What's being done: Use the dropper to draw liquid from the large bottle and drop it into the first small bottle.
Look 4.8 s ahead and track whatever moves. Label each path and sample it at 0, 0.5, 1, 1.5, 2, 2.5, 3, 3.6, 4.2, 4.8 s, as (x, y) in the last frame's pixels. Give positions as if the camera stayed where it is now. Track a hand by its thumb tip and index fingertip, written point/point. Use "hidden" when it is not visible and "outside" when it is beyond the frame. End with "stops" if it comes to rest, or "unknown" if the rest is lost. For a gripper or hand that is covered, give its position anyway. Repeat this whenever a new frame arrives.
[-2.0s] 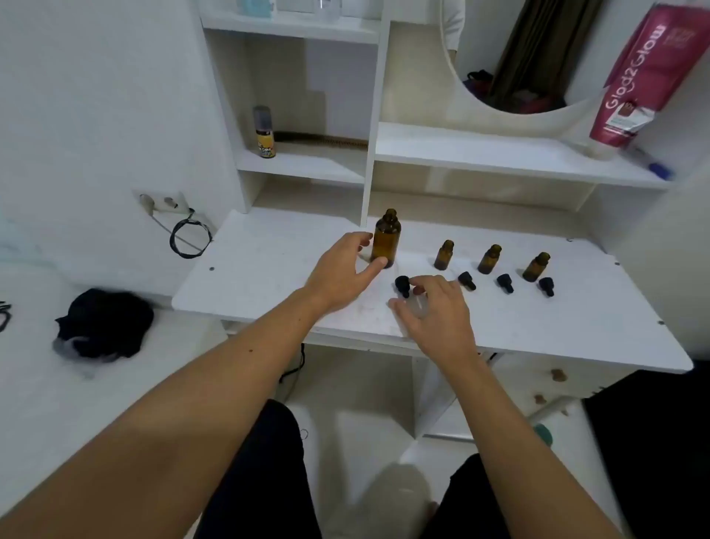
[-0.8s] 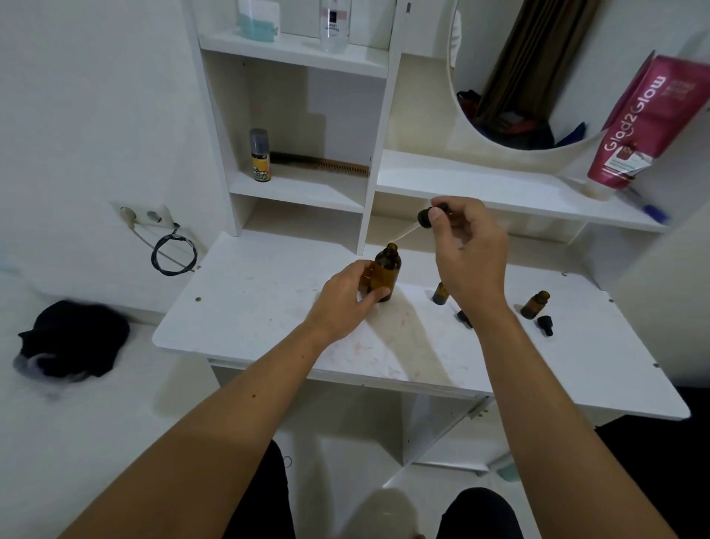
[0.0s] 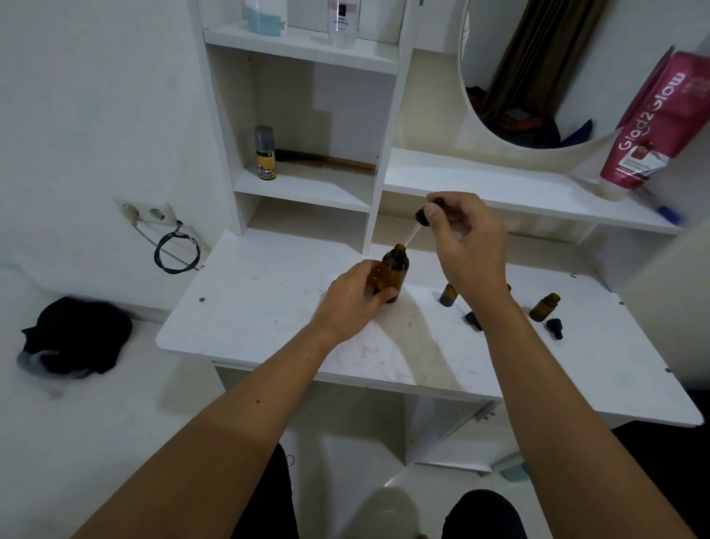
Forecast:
large glass dropper with black cap: (423, 218) (400, 244) (411, 228) (473, 220) (506, 244) (473, 266) (471, 267) (484, 246) (431, 209) (401, 243)
left hand: (396, 290)/(383, 267) (395, 290)/(382, 268) (394, 290)/(382, 268) (397, 301)/(383, 285) (458, 300)/(441, 273) (457, 298)/(449, 285) (457, 297)/(450, 285) (446, 304)/(435, 282) (393, 289)/(372, 264) (391, 288)/(379, 268)
right hand: (433, 208)/(431, 198) (407, 233)/(406, 233) (419, 220)/(419, 211) (490, 211)/(488, 201) (522, 235)/(520, 229) (482, 255)/(476, 258) (479, 257)/(475, 259) (493, 237)/(494, 231) (446, 201)/(446, 190) (408, 233)/(407, 233)

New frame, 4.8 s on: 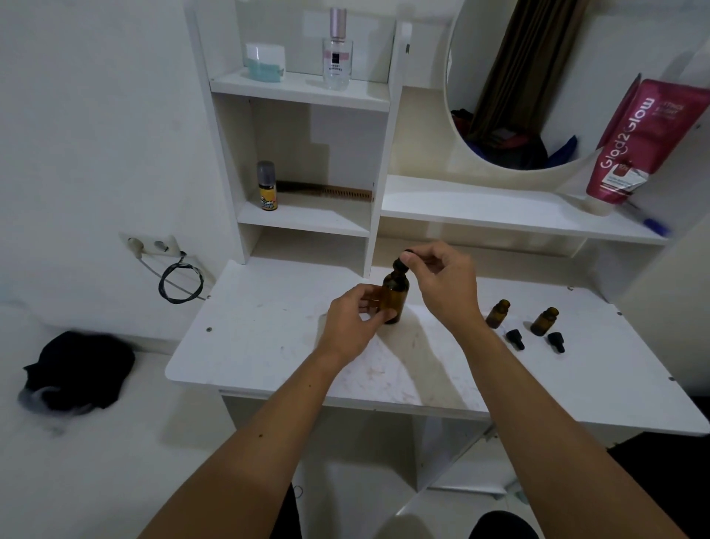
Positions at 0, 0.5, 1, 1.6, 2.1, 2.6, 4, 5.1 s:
large glass dropper with black cap: (401, 266) (399, 270) (440, 226) (499, 266) (471, 285) (467, 285) (434, 231) (401, 263)
left hand: (393, 309)/(380, 290) (393, 310)/(380, 291) (394, 320)/(376, 301) (459, 323)/(444, 296) (459, 315)/(452, 301) (457, 317)/(451, 301) (406, 319)/(378, 291) (398, 312)/(381, 292)
right hand: (406, 256)/(406, 256) (403, 262)/(402, 257) (455, 216)/(452, 207) (513, 258)/(511, 250) (478, 276)/(475, 275) (475, 277)/(472, 277) (447, 223)/(447, 213) (409, 256)/(407, 251)

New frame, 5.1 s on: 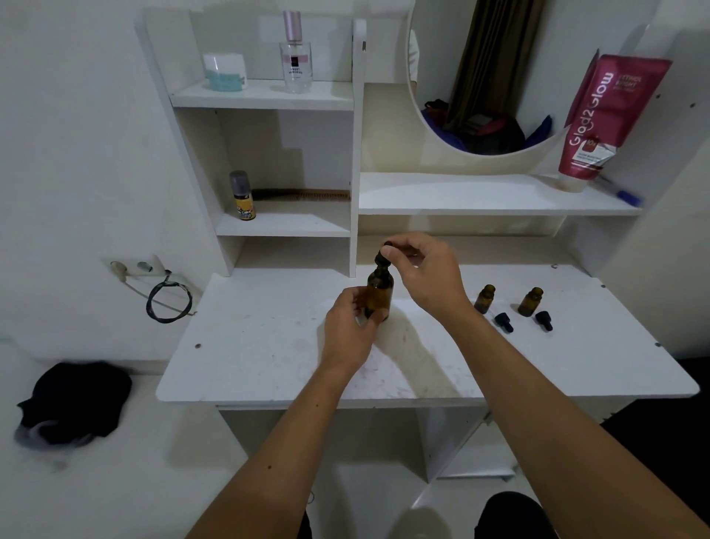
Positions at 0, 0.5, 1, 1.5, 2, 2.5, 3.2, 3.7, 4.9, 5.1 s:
large glass dropper with black cap: (383, 259) (400, 235) (464, 248) (466, 257) (451, 274) (451, 274) (456, 250) (413, 226) (381, 266) (381, 266)
left hand: (386, 308)/(367, 290) (385, 312)/(359, 288) (424, 327)/(407, 309) (448, 307)/(433, 288) (443, 306)/(436, 294) (442, 306)/(435, 295) (420, 327)/(406, 306) (387, 313)/(360, 288) (383, 310)/(365, 289) (382, 316)/(359, 296)
right hand: (390, 251)/(388, 246) (411, 227)/(408, 217) (477, 239)/(476, 229) (477, 250)/(474, 245) (458, 266)/(456, 265) (458, 266)/(456, 269) (465, 242)/(465, 236) (424, 217)/(424, 207) (396, 264)/(401, 250) (435, 283)/(439, 270)

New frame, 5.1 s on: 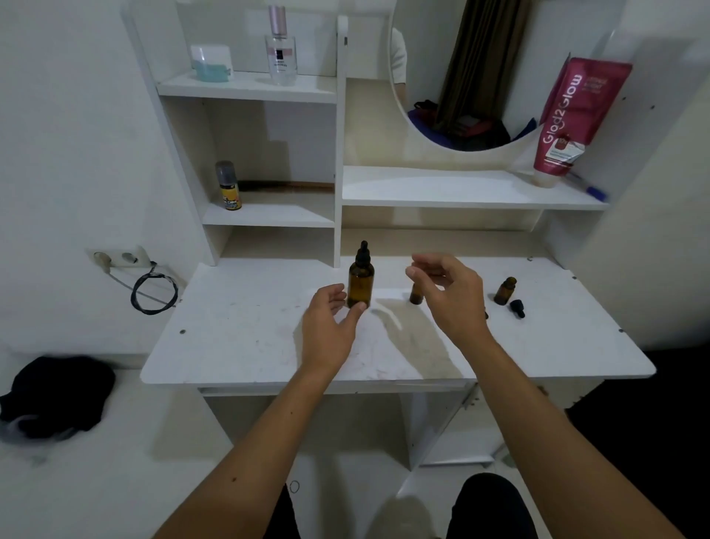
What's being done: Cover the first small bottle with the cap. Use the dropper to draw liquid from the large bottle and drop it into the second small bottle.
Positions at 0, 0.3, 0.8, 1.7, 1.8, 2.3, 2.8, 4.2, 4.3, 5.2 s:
small black dropper cap: (443, 311) (443, 311) (451, 309) (434, 268) (429, 268) (420, 276) stops
left hand: (363, 302)/(341, 284) (386, 314)/(370, 297) (421, 301)/(406, 278) (418, 294)/(414, 281) (418, 295)/(413, 282) (417, 293)/(416, 281) (417, 293)/(415, 281) (417, 293)/(414, 281) (417, 293)/(413, 282) (401, 307)/(388, 287)
right hand: (413, 270)/(417, 257) (448, 313)/(456, 302) (458, 314)/(460, 308) (446, 267)/(439, 256) (441, 268)/(433, 255) (427, 277)/(427, 262) (429, 280)/(425, 268) (429, 282)/(417, 269) (428, 283)/(420, 272) (413, 264)/(419, 250)

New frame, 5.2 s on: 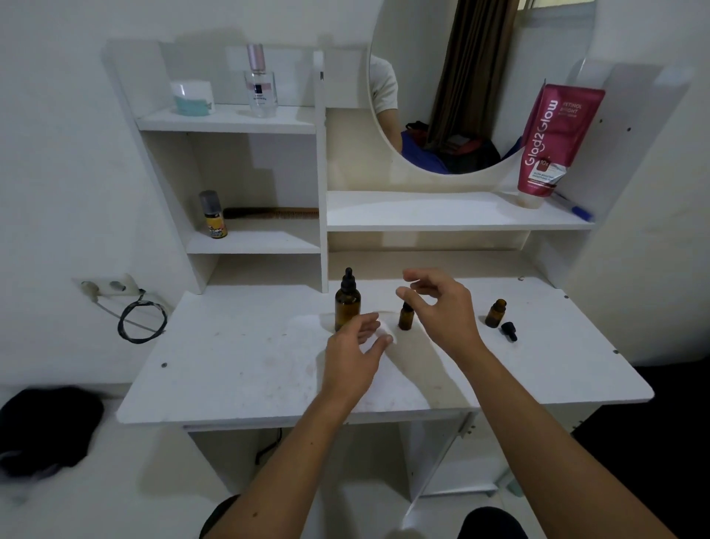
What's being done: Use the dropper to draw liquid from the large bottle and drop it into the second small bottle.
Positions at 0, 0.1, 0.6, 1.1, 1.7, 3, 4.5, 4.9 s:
large glass dropper with black cap: (348, 281) (348, 281) (350, 279) (349, 282) (373, 238) (473, 278) (476, 272) (434, 252)
left hand: (390, 334)/(376, 313) (373, 332)/(360, 319) (359, 320)/(342, 302) (359, 320)/(342, 303) (358, 329)/(325, 308) (457, 313)/(452, 300) (455, 325)/(439, 302) (393, 346)/(383, 331)
right hand: (400, 290)/(406, 275) (384, 286)/(389, 271) (346, 277)/(347, 271) (347, 272)/(344, 271) (378, 231)/(375, 220) (483, 274)/(481, 268) (486, 265)/(485, 259) (445, 245)/(444, 236)

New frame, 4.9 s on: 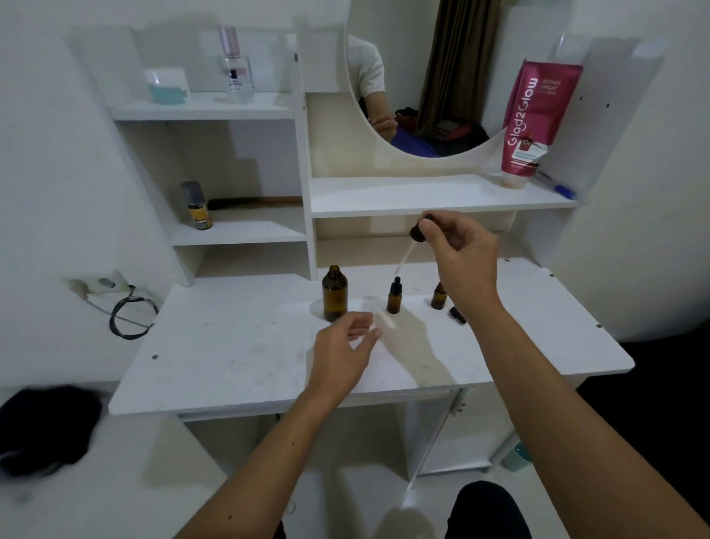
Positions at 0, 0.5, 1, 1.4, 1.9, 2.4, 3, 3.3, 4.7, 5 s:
large glass dropper with black cap: (417, 235) (349, 226) (337, 265) (335, 267) (350, 233) (418, 245) (481, 247) (464, 255) (462, 251) (421, 240)
left hand: (380, 329)/(371, 315) (348, 308)/(321, 288) (343, 308)/(327, 292) (342, 309)/(326, 292) (342, 311)/(325, 292) (354, 318)/(330, 307) (449, 311)/(429, 286) (445, 299)/(438, 285) (437, 307)/(424, 286) (394, 322)/(382, 305)
right hand: (427, 226)/(426, 218) (356, 220)/(355, 209) (339, 258)/(338, 256) (338, 261)/(336, 254) (357, 224)/(355, 216) (427, 235)/(426, 229) (493, 238)/(490, 235) (472, 248)/(470, 245) (469, 243)/(468, 238) (429, 233)/(430, 224)

